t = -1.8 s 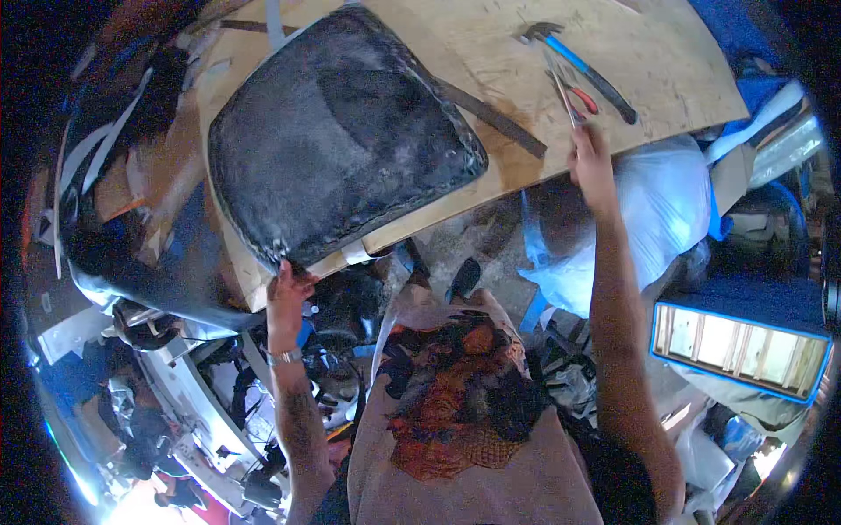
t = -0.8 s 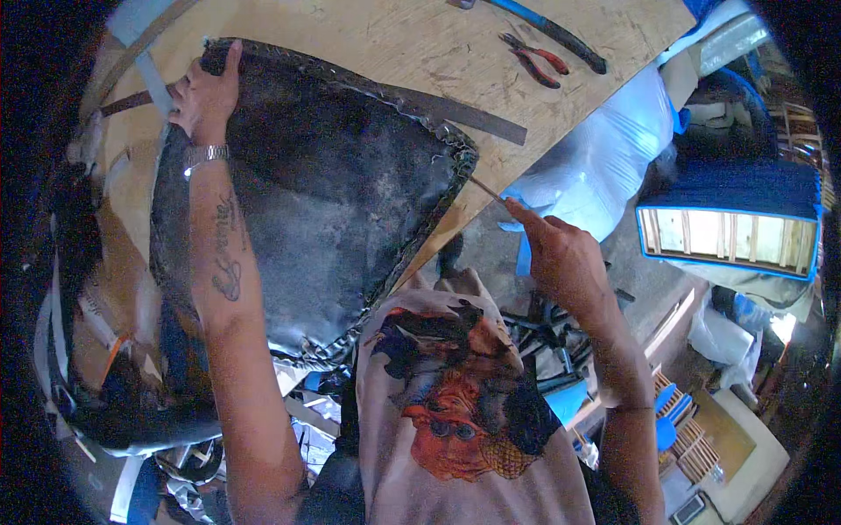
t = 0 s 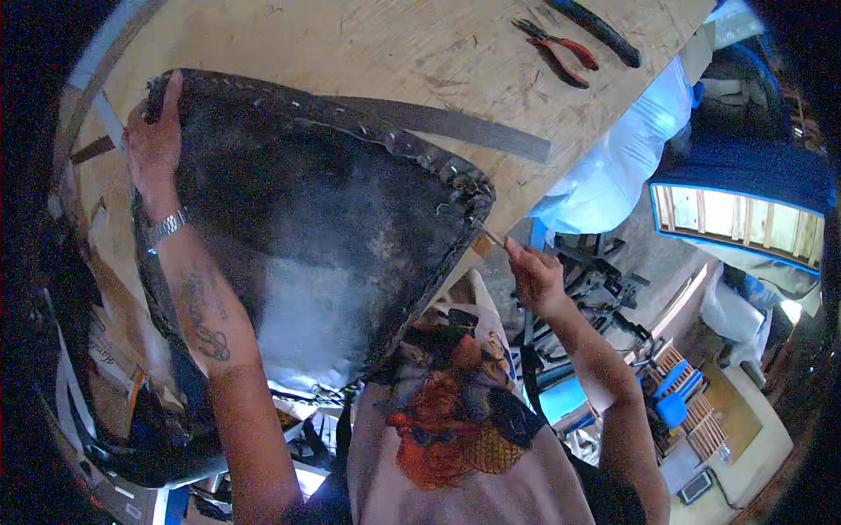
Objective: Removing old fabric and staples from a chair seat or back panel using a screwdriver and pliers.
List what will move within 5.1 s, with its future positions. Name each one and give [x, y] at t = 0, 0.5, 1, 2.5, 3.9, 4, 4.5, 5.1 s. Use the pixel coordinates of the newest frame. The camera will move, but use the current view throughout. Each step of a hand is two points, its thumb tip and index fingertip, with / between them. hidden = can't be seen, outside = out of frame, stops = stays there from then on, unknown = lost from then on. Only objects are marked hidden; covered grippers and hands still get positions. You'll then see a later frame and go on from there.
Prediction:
staple-prying screwdriver: [499, 241] [506, 250] [524, 251] [500, 252] [518, 263] [499, 270] [478, 250] [496, 276]
left hand: [176, 96]/[143, 96] [151, 106]/[176, 67] [160, 97]/[174, 67] [141, 117]/[149, 77] [192, 78]/[148, 85] [190, 79]/[147, 84] [181, 69]/[140, 90] [183, 69]/[145, 87]
right hand: [510, 256]/[503, 243] [529, 283]/[519, 254] [568, 306]/[538, 254] [520, 277]/[514, 245] [551, 301]/[524, 267] [514, 295]/[505, 276] [484, 283]/[481, 257] [517, 322]/[504, 283]

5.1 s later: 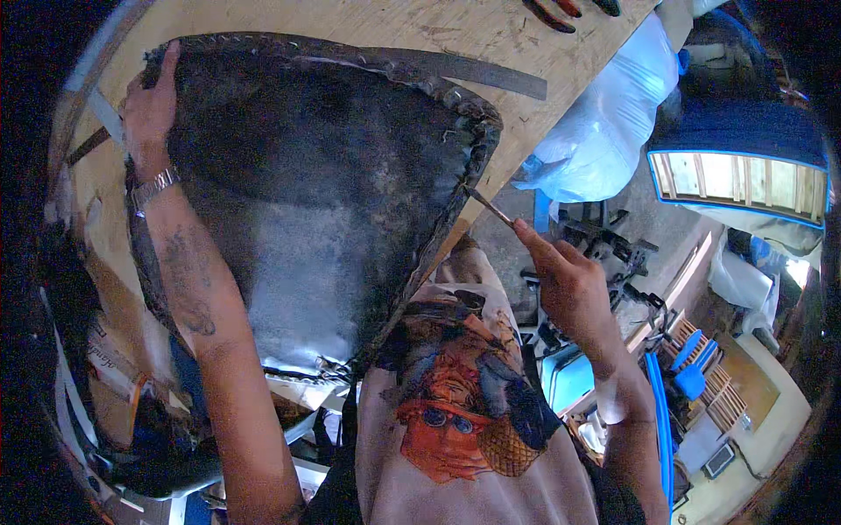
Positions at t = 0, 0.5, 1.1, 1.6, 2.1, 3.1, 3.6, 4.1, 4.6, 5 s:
staple-prying screwdriver: [506, 218] [515, 216] [531, 216] [484, 217] [506, 217] [494, 226] [507, 225] [489, 235] [482, 229] [483, 241]
left hand: [174, 56]/[136, 82] [176, 58]/[138, 75] [182, 57]/[136, 83] [176, 62]/[140, 86] [176, 57]/[136, 79] [168, 61]/[133, 82] [166, 72]/[137, 69] [177, 51]/[132, 80] [171, 55]/[138, 79] [170, 59]/[136, 77]
right hand: [534, 269]/[517, 220] [559, 269]/[529, 219] [583, 268]/[541, 215] [500, 244]/[492, 215] [562, 271]/[525, 213] [537, 260]/[508, 226] [568, 275]/[519, 220] [506, 259]/[501, 226] [497, 263]/[489, 230] [526, 289]/[497, 244]

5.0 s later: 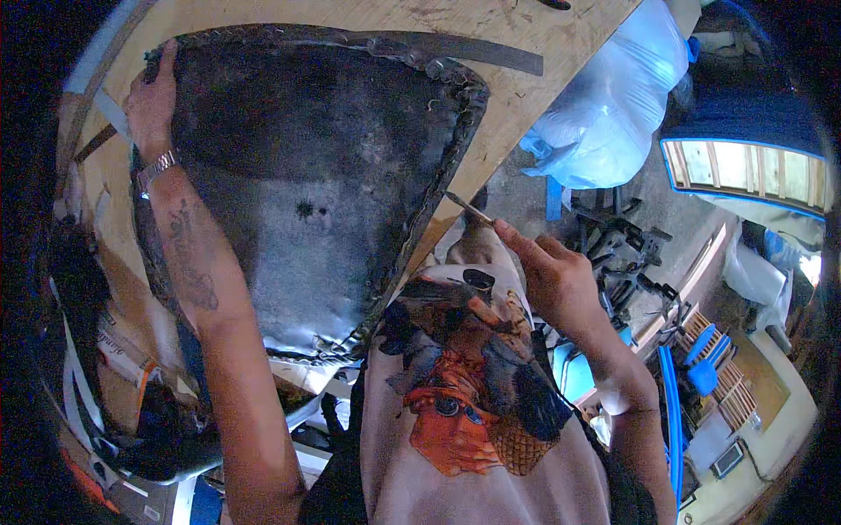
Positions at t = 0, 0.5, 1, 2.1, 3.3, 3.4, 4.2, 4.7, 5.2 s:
black upholstered chair panel: [297, 177] [303, 172] [310, 167] [315, 172] [321, 171] [320, 171] [308, 170] [308, 181] [298, 179]
staple-prying screwdriver: [486, 219] [457, 208] [493, 216] [487, 222] [484, 239] [476, 234] [473, 241] [479, 250] [453, 242]
left hand: [178, 51]/[145, 70] [183, 50]/[147, 69] [156, 80]/[170, 45] [161, 79]/[178, 43] [166, 54]/[142, 66] [155, 71]/[137, 66] [173, 64]/[162, 47] [172, 37]/[146, 70] [175, 45]/[142, 75]
right hand: [532, 270]/[500, 221] [455, 239]/[455, 207] [539, 262]/[507, 219] [493, 239]/[479, 217] [510, 265]/[487, 242] [478, 250]/[465, 236] [495, 303]/[489, 241] [517, 284]/[490, 244] [471, 275]/[460, 241]

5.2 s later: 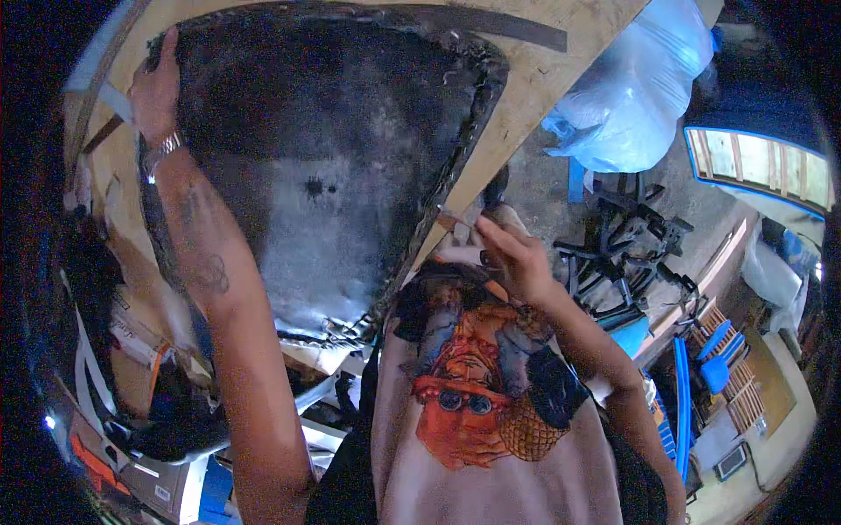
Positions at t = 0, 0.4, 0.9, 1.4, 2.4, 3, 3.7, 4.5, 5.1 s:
black upholstered chair panel: [310, 160] [316, 153] [327, 147] [327, 153] [275, 189] [275, 189] [275, 189] [328, 146] [319, 151]
staple-prying screwdriver: [469, 224] [477, 235] [489, 234] [488, 238] [563, 166] [516, 208] [474, 234] [479, 239] [467, 236]
left hand: [174, 36]/[143, 69] [176, 36]/[148, 56] [171, 46]/[159, 34] [178, 32]/[155, 50] [389, 243]/[374, 195] [491, 240]/[484, 233] [87, 284]/[72, 245] [166, 92]/[136, 109] [161, 91]/[138, 115]
right hand: [487, 258]/[476, 223] [517, 287]/[493, 234] [506, 290]/[498, 230] [508, 269]/[490, 238] [566, 197]/[566, 171] [552, 231]/[536, 209] [531, 276]/[487, 232] [526, 295]/[489, 241] [504, 300]/[485, 232]

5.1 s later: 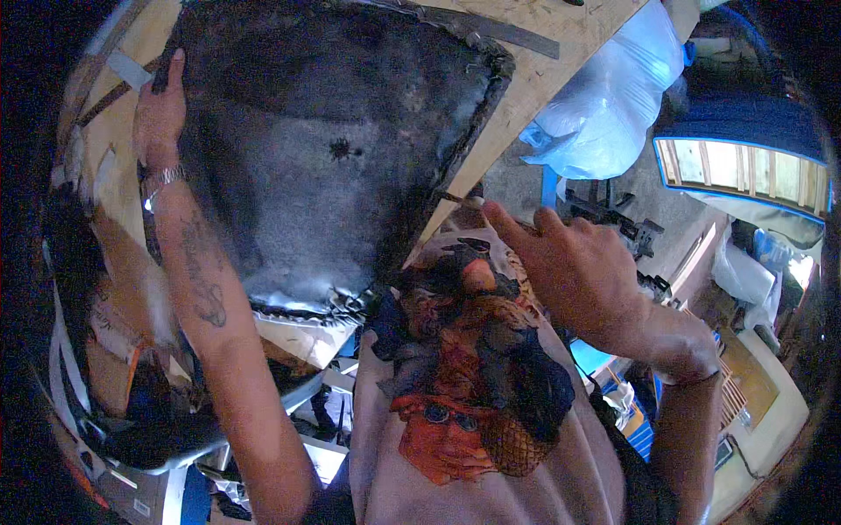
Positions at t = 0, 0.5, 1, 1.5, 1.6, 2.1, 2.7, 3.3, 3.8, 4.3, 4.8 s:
staple-prying screwdriver: [481, 209] [453, 232] [477, 228] [480, 227] [481, 227] [475, 227] [453, 234] [435, 226] [439, 223] [455, 227] [467, 225]
left hand: [178, 59]/[144, 86] [193, 74]/[157, 67] [185, 45]/[156, 58] [189, 49]/[157, 54] [176, 56]/[165, 42] [164, 71]/[174, 36] [187, 48]/[153, 63] [178, 47]/[149, 62] [182, 38]/[153, 59] [179, 47]/[151, 61] [178, 39]/[145, 61]
right hand: [516, 267]/[498, 204] [487, 263]/[463, 228] [509, 280]/[491, 228] [528, 279]/[499, 228] [532, 280]/[500, 227] [545, 281]/[495, 226] [460, 264]/[456, 231] [442, 250]/[439, 225] [449, 255]/[441, 222] [487, 263]/[465, 231] [526, 273]/[474, 221]

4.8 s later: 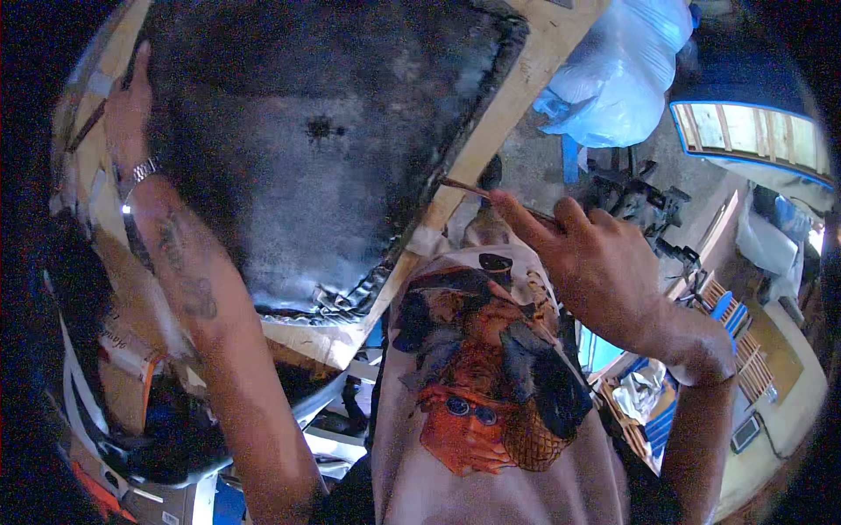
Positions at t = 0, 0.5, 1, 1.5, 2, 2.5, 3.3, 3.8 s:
black upholstered chair panel: [318, 129] [301, 132] [318, 118] [289, 140] [315, 141] [324, 137] [298, 137] [312, 133]
staple-prying screwdriver: [491, 197] [449, 195] [494, 192] [482, 206] [475, 188] [464, 201] [448, 198] [472, 200]
right hand: [564, 250]/[500, 191] [467, 214]/[454, 189] [533, 244]/[497, 200] [547, 254]/[498, 207] [567, 244]/[508, 187] [473, 229]/[461, 197] [482, 232]/[456, 191] [496, 237]/[475, 203]

